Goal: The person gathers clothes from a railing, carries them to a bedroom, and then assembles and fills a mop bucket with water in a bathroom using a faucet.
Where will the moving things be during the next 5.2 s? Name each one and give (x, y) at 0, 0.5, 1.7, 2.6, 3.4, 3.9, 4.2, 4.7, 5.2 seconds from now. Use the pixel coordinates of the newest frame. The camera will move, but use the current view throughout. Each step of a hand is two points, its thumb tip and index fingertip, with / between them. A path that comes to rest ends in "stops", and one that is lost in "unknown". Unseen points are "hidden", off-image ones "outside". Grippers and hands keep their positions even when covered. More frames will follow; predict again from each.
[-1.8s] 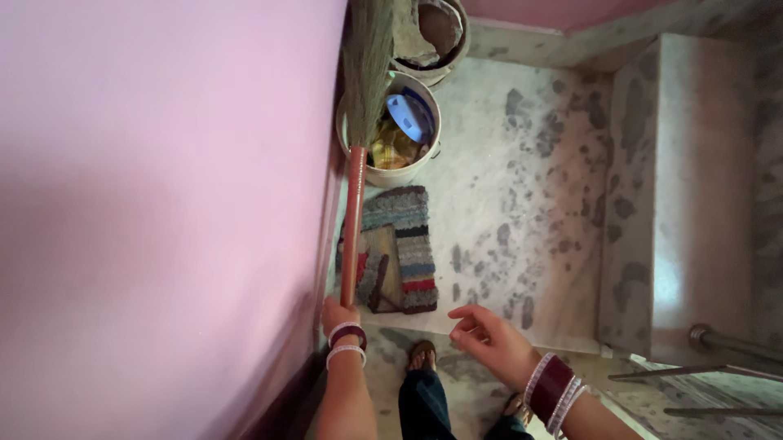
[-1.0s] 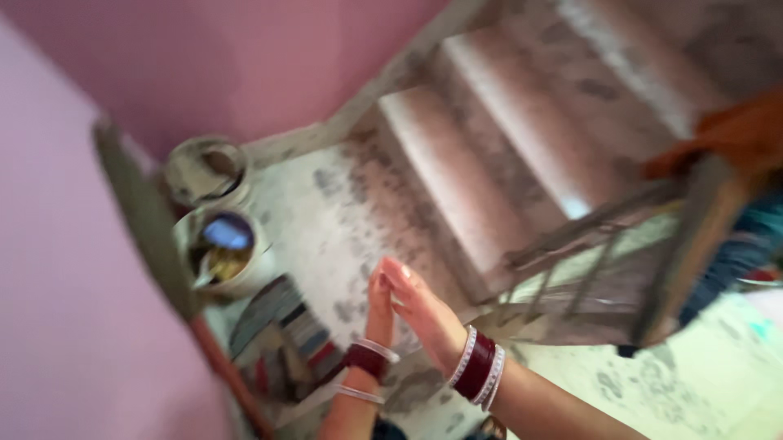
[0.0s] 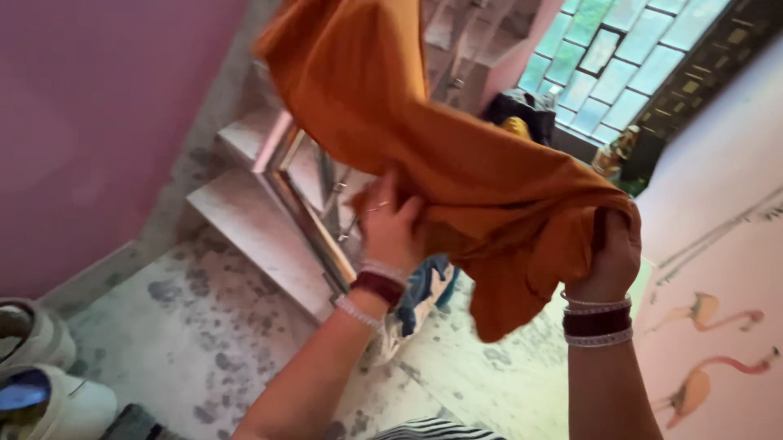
orange garment: (453, 171) (529, 300) (494, 255) (532, 166) (560, 209) (585, 306) outside outside outside
bundle of mixed clothes: (514, 128) (514, 128) (506, 79) (542, 90) (560, 94) (595, 146) (680, 285) outside hidden
left hand: (421, 219)/(417, 198) (462, 261)/(443, 238) (467, 209)/(475, 150) (499, 186)/(477, 161) (509, 164)/(514, 147) (570, 220)/(583, 204) (640, 324)/(673, 311) outside unknown
right hand: (619, 210)/(611, 195) (592, 275)/(599, 263) (481, 207)/(477, 196) (501, 140)/(538, 110) (559, 171)/(562, 155) (637, 255)/(665, 234) (726, 391)/(775, 381) outside unknown

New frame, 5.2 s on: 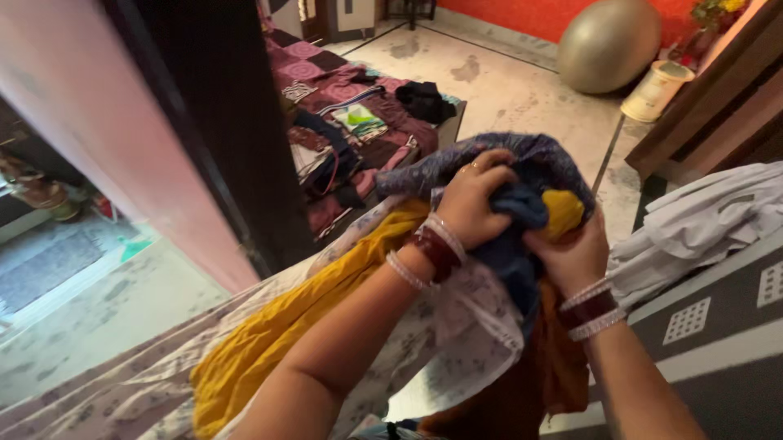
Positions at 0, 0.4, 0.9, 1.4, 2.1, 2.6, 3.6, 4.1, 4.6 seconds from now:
orange garment: (538, 373) (567, 235) (551, 151) (479, 59) (376, 71) (371, 73) (359, 76) stops
bundle of mixed clothes: (495, 244) (548, 94) (534, 12) outside outside (316, 88) stops
left hand: (512, 210)/(519, 177) (430, 200)/(425, 201) outside outside outside outside outside (367, 7)/(339, 15) outside
right hand: (524, 230)/(571, 188) (585, 78)/(630, 47) (554, 11)/outside outside outside outside outside outside (551, 10)/outside

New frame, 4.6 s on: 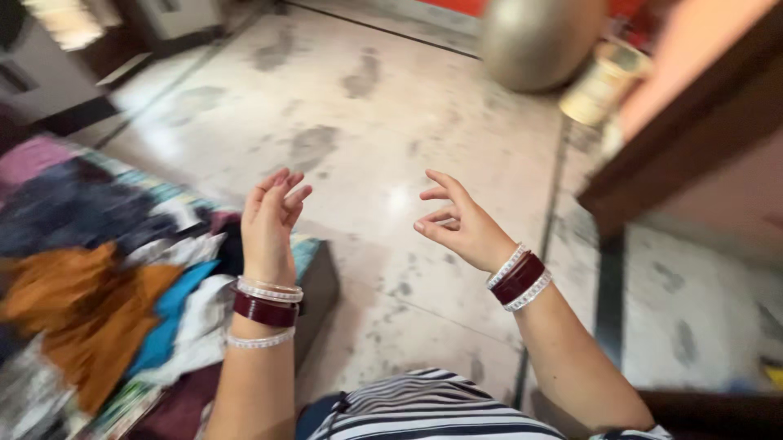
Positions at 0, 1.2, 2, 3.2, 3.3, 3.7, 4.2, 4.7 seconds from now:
left hand: (280, 185)/(285, 174) outside outside outside outside outside outside outside
right hand: (419, 229)/(429, 174) outside outside outside outside outside outside outside

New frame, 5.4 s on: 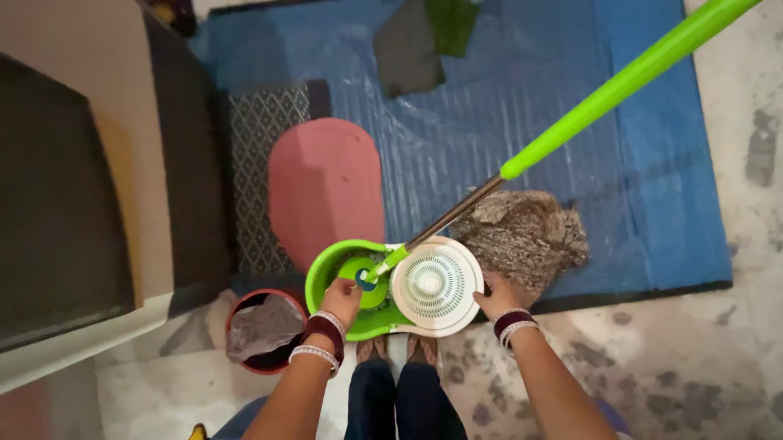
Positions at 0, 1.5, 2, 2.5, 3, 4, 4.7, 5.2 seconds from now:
green spin mop bucket: (394, 288) (399, 290) (371, 158) outside outside outside outside outside
green-handled mop: (505, 175) (491, 191) outside outside outside outside hidden hidden
left hand: (358, 287)/(352, 284) (315, 277)/(316, 271) (251, 159)/(249, 150) outside outside outside outside outside
right hand: (473, 294)/(478, 277) (427, 218)/(423, 253) (428, 13)/(422, 78) outside outside outside outside unknown

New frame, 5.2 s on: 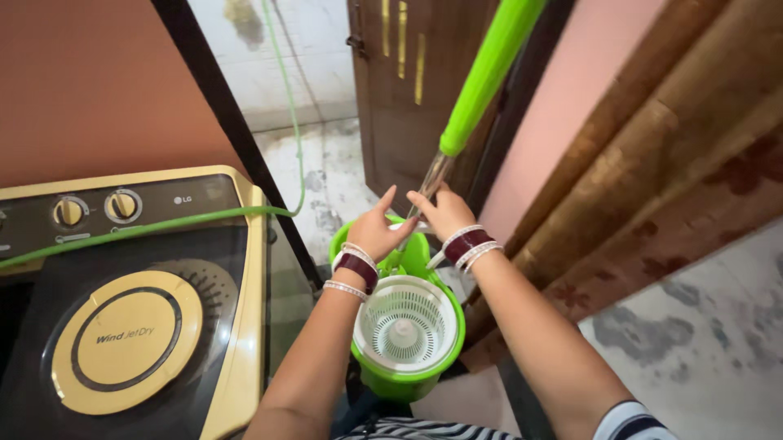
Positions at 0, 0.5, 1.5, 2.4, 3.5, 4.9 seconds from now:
green spin mop bucket: (401, 306) (377, 228) (314, 117) (250, 53) (261, 90) (292, 127)
green-handled mop: (450, 147) (364, 92) (269, 53) outside (216, 68) (264, 117)
green hose: (245, 211) (245, 211) (245, 211) (245, 211) (282, 41) (332, 138)
left hand: (419, 222)/(391, 182) (369, 147)/(361, 152) (294, 70)/(289, 77) outside/(216, 11) (246, 66)/(248, 71) (287, 111)/(287, 111)
right hand: (411, 195)/(426, 192) (348, 128)/(363, 131) (311, 78)/(306, 70) (252, 23)/(254, 22) (264, 3)/(267, 13) (302, 121)/(320, 127)

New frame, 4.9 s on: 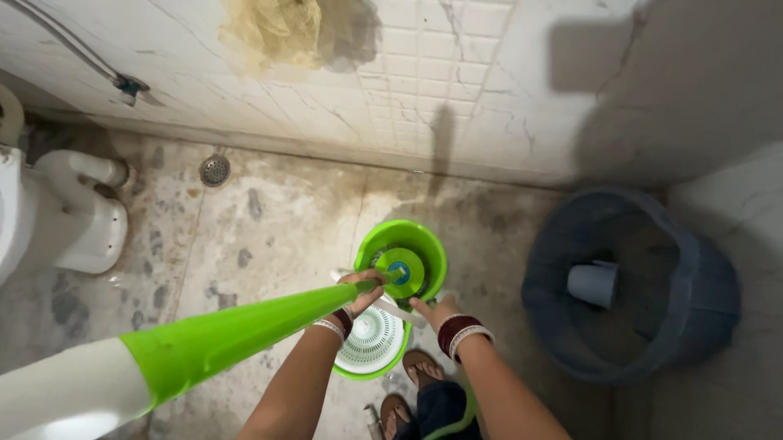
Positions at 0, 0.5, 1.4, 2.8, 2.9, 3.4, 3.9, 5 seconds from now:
green spin mop bucket: (385, 299) (365, 317) stops
green-handled mop: (324, 302) (302, 295) outside (222, 323) (224, 322) (234, 355) (234, 374) (318, 365)
green hose: (465, 409) (441, 394) (365, 357) (340, 321) (335, 319) (345, 335) (344, 325) (264, 418)
left hand: (382, 290)/(383, 279) (367, 283)/(365, 278) (201, 437)/(193, 373) (176, 270)/(186, 253) (167, 267)/(174, 250) (171, 299)/(172, 285) (151, 301)/(176, 298) outside
right hand: (411, 302)/(447, 299) (377, 304)/(409, 299) (174, 371)/(206, 330) outside outside (424, 75)/outside (379, 278)/(367, 218) (273, 326)/(289, 313)

